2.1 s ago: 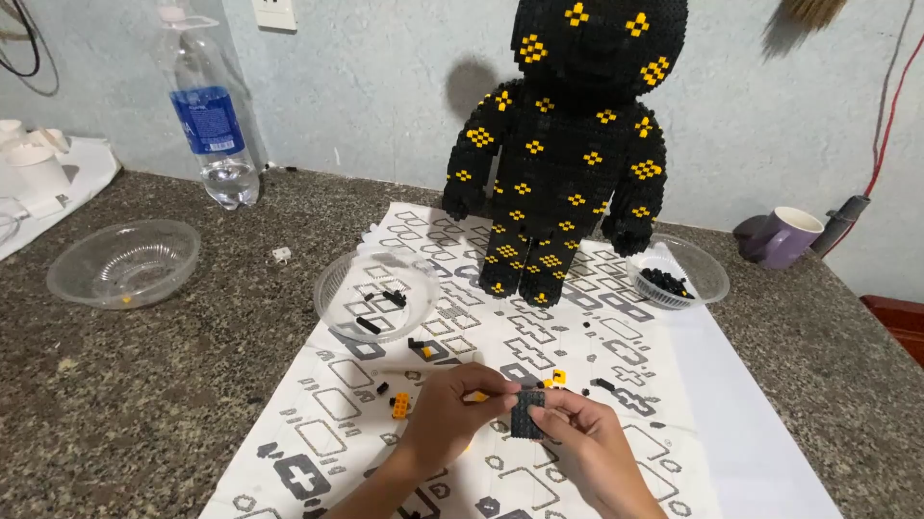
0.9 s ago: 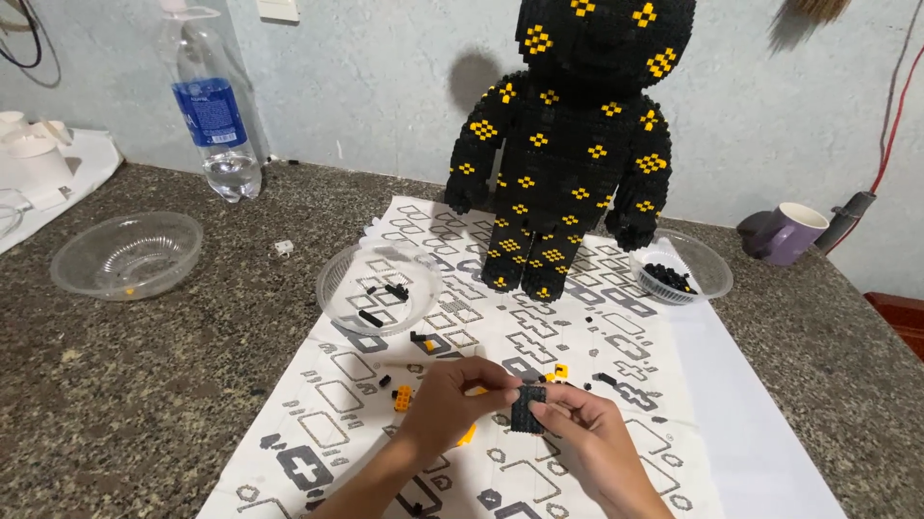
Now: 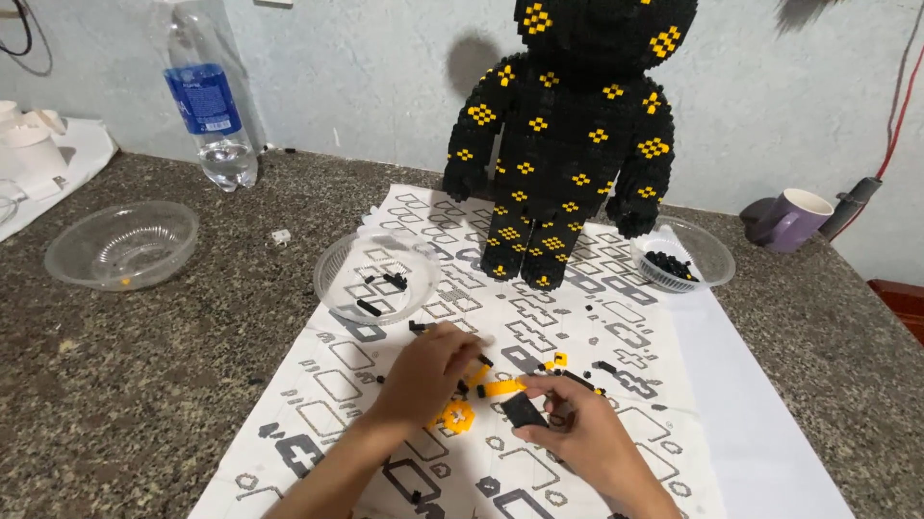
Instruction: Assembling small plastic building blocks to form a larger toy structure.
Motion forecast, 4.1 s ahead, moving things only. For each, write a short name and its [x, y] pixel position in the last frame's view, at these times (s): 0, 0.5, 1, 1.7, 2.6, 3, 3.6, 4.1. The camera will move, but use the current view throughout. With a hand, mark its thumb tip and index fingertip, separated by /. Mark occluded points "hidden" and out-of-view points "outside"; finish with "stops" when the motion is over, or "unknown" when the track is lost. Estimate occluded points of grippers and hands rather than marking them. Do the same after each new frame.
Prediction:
black building-block plate: [524, 412] [525, 419] [527, 417] [526, 416] [525, 418] [525, 418] [523, 414] [522, 387]
small white plastic hammer: [474, 340] [515, 394] [508, 403] [528, 394] [529, 392] [528, 390] hidden hidden
left hand: [477, 346]/[485, 343] [511, 397]/[510, 401] [505, 405]/[502, 421] [516, 397]/[513, 406] [529, 392]/[509, 418] [529, 394]/[534, 392] [501, 359]/[497, 361] [486, 350]/[495, 342]
right hand: [520, 433]/[521, 382] [525, 434]/[521, 396] [524, 433]/[520, 387] [524, 433]/[520, 383] [523, 434]/[525, 402] [522, 433]/[521, 386] [524, 436]/[522, 383] [539, 401]/[540, 360]

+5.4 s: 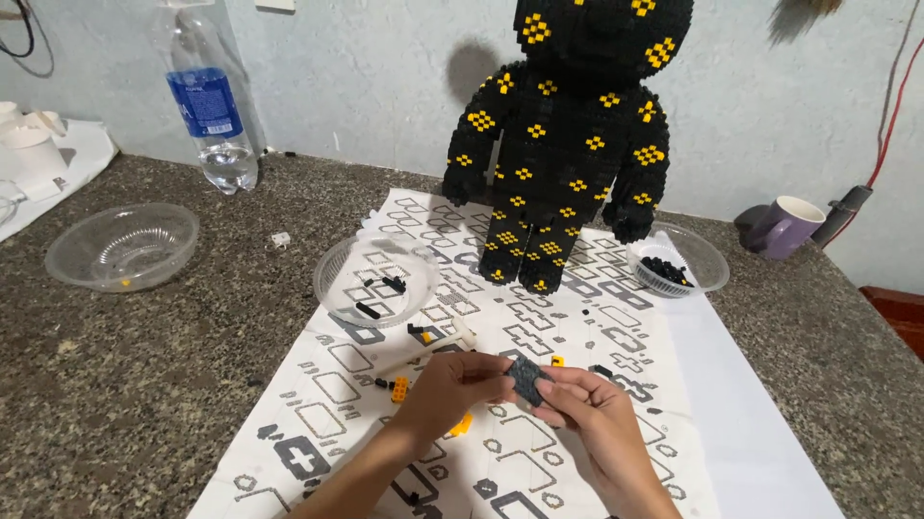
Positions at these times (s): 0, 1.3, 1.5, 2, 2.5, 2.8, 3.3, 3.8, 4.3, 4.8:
black building-block plate: [525, 381] [551, 377] [551, 379] [549, 379] [544, 381] [541, 382] [538, 385] stops
tiny black brick: hidden hidden hidden hidden [439, 383] [487, 363] [504, 357] [505, 358] [518, 369] [518, 372]
left hand: [512, 382]/[513, 368] [474, 376]/[471, 369] [472, 377]/[466, 374] [424, 384]/[432, 379] [431, 390]/[445, 395] [486, 370]/[501, 364] [498, 366]/[508, 352] [501, 368]/[509, 357] [517, 380]/[521, 364] [517, 381]/[520, 366]
right hand: [542, 385]/[537, 373] [548, 386]/[552, 360] [548, 389]/[550, 363] [549, 389]/[549, 365] [544, 392]/[544, 366] [537, 393]/[540, 367] [535, 395]/[535, 368] [526, 394]/[531, 368] [523, 391]/[526, 373] [530, 387]/[527, 372]

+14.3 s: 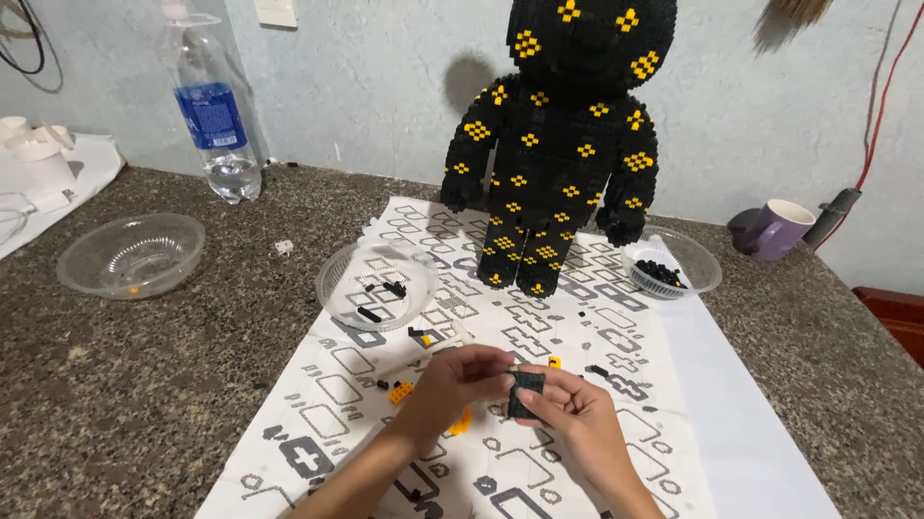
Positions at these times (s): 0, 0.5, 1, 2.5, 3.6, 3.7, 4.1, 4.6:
black building-block plate: [525, 395] [517, 415] [517, 420] [519, 420] [517, 421] [519, 425] [520, 427] [526, 412]
small white plastic hammer: [432, 349] [455, 338] [506, 383] [497, 393] [517, 391] [529, 395] [531, 400] [447, 328]
left hand: [511, 381]/[513, 364] [440, 350]/[447, 339] [500, 383]/[501, 389] [497, 396]/[500, 400] [512, 394]/[524, 387] [524, 399]/[524, 407] [530, 396]/[480, 410] [423, 335]/[448, 324]
right hand: [521, 393]/[514, 370] [506, 417]/[512, 392] [517, 432]/[519, 400] [518, 432]/[518, 392] [519, 446]/[522, 400] [519, 446]/[519, 392] [519, 446]/[522, 388] [524, 421]/[519, 394]

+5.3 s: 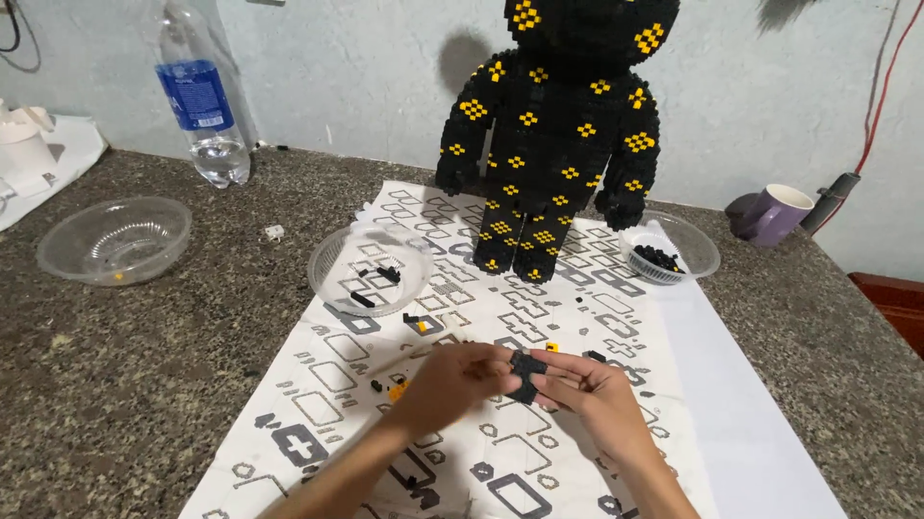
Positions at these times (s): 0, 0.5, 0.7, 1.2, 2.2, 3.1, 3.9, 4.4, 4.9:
left hand: [517, 381]/[514, 366] [515, 382]/[510, 369] [516, 381]/[507, 373] [516, 384]/[508, 372] [515, 382]/[510, 365] [470, 342]/[473, 334] [428, 363]/[436, 367] [428, 392]/[437, 392] [426, 445]/[437, 432]

